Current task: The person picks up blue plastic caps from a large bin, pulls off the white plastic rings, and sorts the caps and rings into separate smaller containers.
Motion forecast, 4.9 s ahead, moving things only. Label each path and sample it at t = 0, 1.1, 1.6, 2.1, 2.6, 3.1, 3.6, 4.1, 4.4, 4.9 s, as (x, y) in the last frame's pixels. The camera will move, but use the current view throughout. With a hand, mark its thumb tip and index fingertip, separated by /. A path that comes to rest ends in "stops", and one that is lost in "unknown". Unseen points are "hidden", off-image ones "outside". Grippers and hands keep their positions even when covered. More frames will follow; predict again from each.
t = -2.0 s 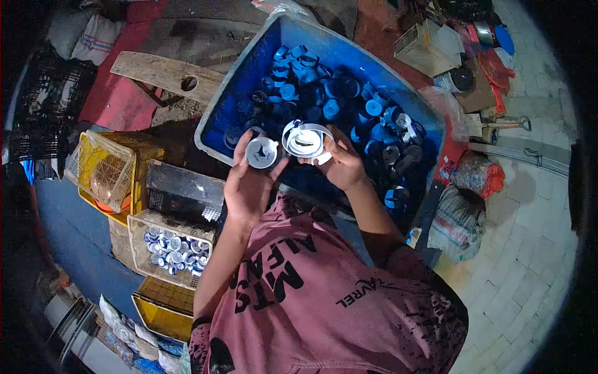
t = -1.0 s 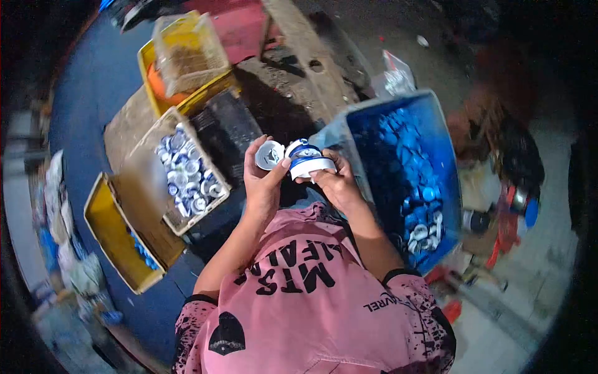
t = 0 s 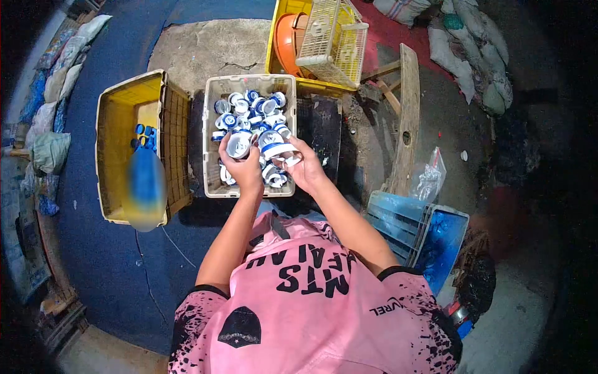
white and blue plastic cap: hidden hidden hidden hidden (428, 244) (452, 247) (450, 234) (453, 226) (456, 231) (452, 218)
white and blue plastic cap: hidden hidden hidden hidden hidden hidden (409, 239) (433, 245) (448, 240) (443, 225)
left hand: (255, 145)/(230, 134) (296, 156)/(289, 145) (374, 184)/(373, 179) (414, 219)/(414, 216) (444, 234)/(446, 232) (459, 238)/(451, 238) (459, 222)/(452, 225) (459, 215)/(456, 210) (461, 218)/(457, 218) (456, 208)/(453, 203)
right hand: (294, 137)/(279, 137) (362, 179)/(351, 177) (436, 237)/(436, 233) (404, 231)/(401, 228) (429, 251)/(435, 242) (453, 254)/(456, 246) (415, 246)/(415, 244) (434, 250)/(435, 250) (448, 247)/(450, 248) (406, 236)/(408, 228)

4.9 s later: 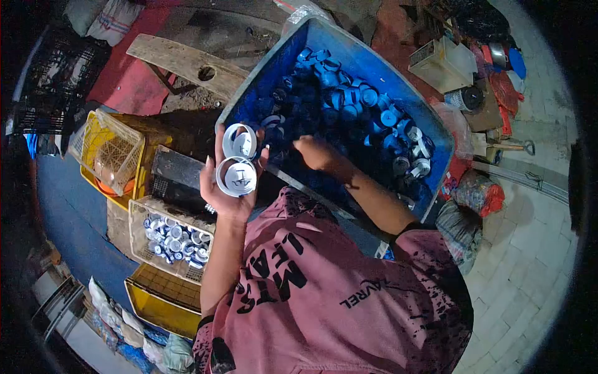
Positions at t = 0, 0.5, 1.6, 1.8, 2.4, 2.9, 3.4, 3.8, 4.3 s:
white and blue plastic cap: (240, 142) (236, 150) (240, 151) (234, 156) (237, 156) (178, 182) (134, 257) (137, 279) hidden
white and blue plastic cap: (236, 177) (234, 184) (238, 183) (232, 189) (234, 187) (188, 210) (148, 269) (147, 286) hidden
white and blue plastic cap: hidden hidden (328, 116) (344, 130) (341, 135) (204, 184) (139, 254) (142, 269) hidden
blue plastic cap: hidden hidden (308, 130) (317, 140) hidden hidden hidden hidden hidden
left hand: (204, 158)/(224, 124) (204, 167)/(221, 134) (207, 166)/(226, 132) (201, 173)/(221, 138) (205, 169)/(225, 134) (159, 206)/(169, 166) (132, 272)/(129, 250) (138, 292)/(133, 276) (133, 298)/(136, 279)
right hand: (299, 155)/(293, 144) (293, 142)/(291, 137) (340, 126)/(334, 120) (321, 143)/(322, 128) (343, 134)/(336, 128) (231, 184)/(213, 166) (135, 247)/(131, 244) (136, 266)/(130, 254) (126, 277)/(130, 254)

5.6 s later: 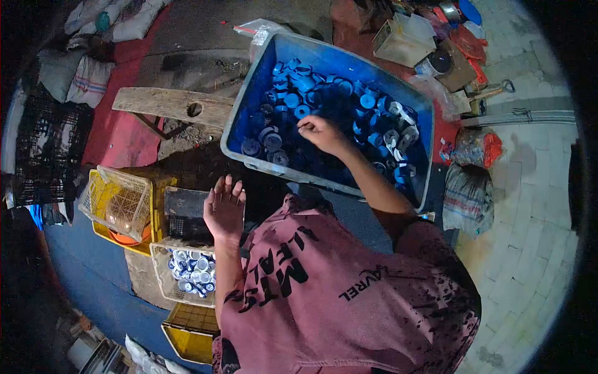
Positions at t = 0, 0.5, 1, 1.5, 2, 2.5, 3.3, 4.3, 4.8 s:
bunch of white and blue plastic caps: hidden hidden (273, 137) (286, 125) (287, 125) (285, 126) (279, 127) (211, 207) (195, 293)
left hand: (211, 192)/(223, 178) (228, 171)/(243, 154) (228, 162)/(244, 147) (265, 138)/(253, 122) (275, 115)/(273, 112) (246, 111)/(267, 111) (238, 107)/(261, 96) (193, 217)/(184, 205) (195, 303)/(186, 294)
right hand: (299, 132)/(299, 126) (267, 127)/(260, 121) (277, 136)/(272, 127) (291, 133)/(292, 109) (302, 144)/(298, 116) (306, 143)/(304, 128) (302, 152)/(281, 133) (217, 198)/(207, 186) (189, 291)/(184, 279)

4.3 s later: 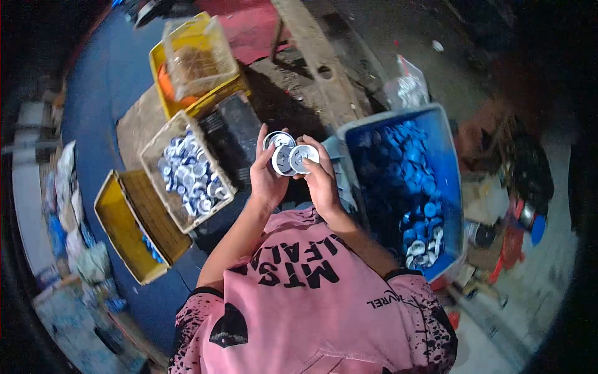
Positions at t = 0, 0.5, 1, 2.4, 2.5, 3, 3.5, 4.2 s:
bunch of white and blue plastic caps: (290, 155) (180, 189) (144, 186) hidden hidden hidden hidden hidden
white and blue plastic cap: hidden hidden hidden hidden hidden hidden (346, 142) (312, 180)
left hand: (268, 144)/(266, 127) (169, 195)/(169, 179) (136, 194)/(144, 181) (230, 157)/(248, 157) (232, 162)/(256, 161) (245, 175)/(269, 172) (245, 174)/(266, 170) (292, 178)/(308, 158)
right hand: (307, 158)/(304, 139) (180, 183)/(185, 170) (154, 179)/(169, 163) (329, 175)/(333, 170) (329, 162)/(337, 156) (334, 142)/(346, 130) (337, 151)/(356, 145) (323, 193)/(322, 187)

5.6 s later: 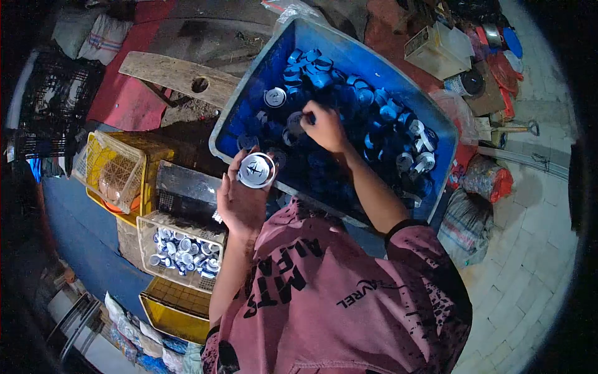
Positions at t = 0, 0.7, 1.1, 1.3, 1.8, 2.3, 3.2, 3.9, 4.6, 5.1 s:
white and blue plastic cap: (256, 170) (255, 159) (245, 174) (230, 185) (185, 220) (165, 286) hidden hidden hidden hidden
white and blue plastic cap: (298, 123) (247, 189) (239, 202) (227, 212) (192, 243) (176, 294) hidden hidden hidden hidden
white and blue plastic cap: (275, 97) (275, 97) (275, 99) (273, 99) (200, 200) (163, 289) hidden hidden hidden hidden
left hand: (220, 175)/(244, 149) (213, 173)/(238, 149) (204, 188)/(224, 159) (193, 203)/(210, 169) (164, 244)/(167, 211) (162, 300)/(157, 278) (156, 308)/(160, 289) (170, 257)/(173, 250) (230, 218)/(252, 189) (235, 213)/(252, 186)
right hand: (304, 121)/(306, 113) (265, 194)/(263, 176) (279, 103)/(279, 98) (279, 106)/(275, 101) (215, 210)/(216, 201) (173, 297)/(153, 264) (156, 292)/(154, 275) (192, 252)/(190, 240) (292, 150)/(291, 145) (292, 149)/(297, 143)

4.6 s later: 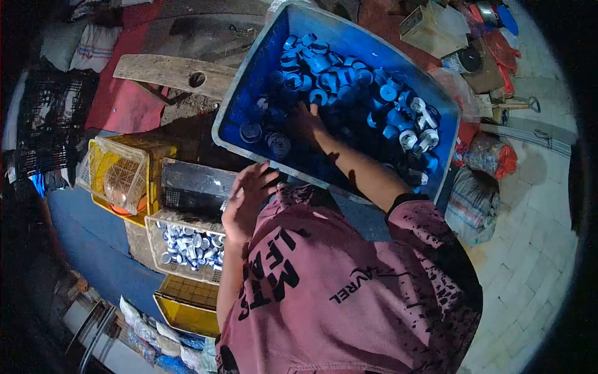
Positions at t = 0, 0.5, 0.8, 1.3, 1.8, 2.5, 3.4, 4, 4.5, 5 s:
white and blue plastic cap with a hole: hidden (301, 112) (275, 141) (239, 185) (240, 189) (260, 157) (256, 146) (247, 143) (204, 203) (190, 284)
bunch of white and blue plastic caps: hidden hidden hidden hidden (282, 137) (299, 145) (284, 153) (268, 144) (217, 199) (194, 279)
left hand: (239, 191)/(258, 163) (243, 186)/(258, 160) (244, 160)/(257, 136) (217, 178)/(233, 158) (218, 182)/(234, 163) (235, 152)/(256, 133) (229, 139)/(253, 122) (220, 137)/(242, 120) (185, 215)/(193, 187) (185, 295)/(181, 279)
right hand: (295, 126)/(294, 122) (295, 123)/(300, 117) (284, 166)/(288, 150) (296, 135)/(294, 131) (291, 129)/(291, 127) (303, 151)/(292, 132) (304, 157)/(287, 131) (284, 152)/(286, 114) (212, 193)/(209, 164) (177, 276)/(178, 262)

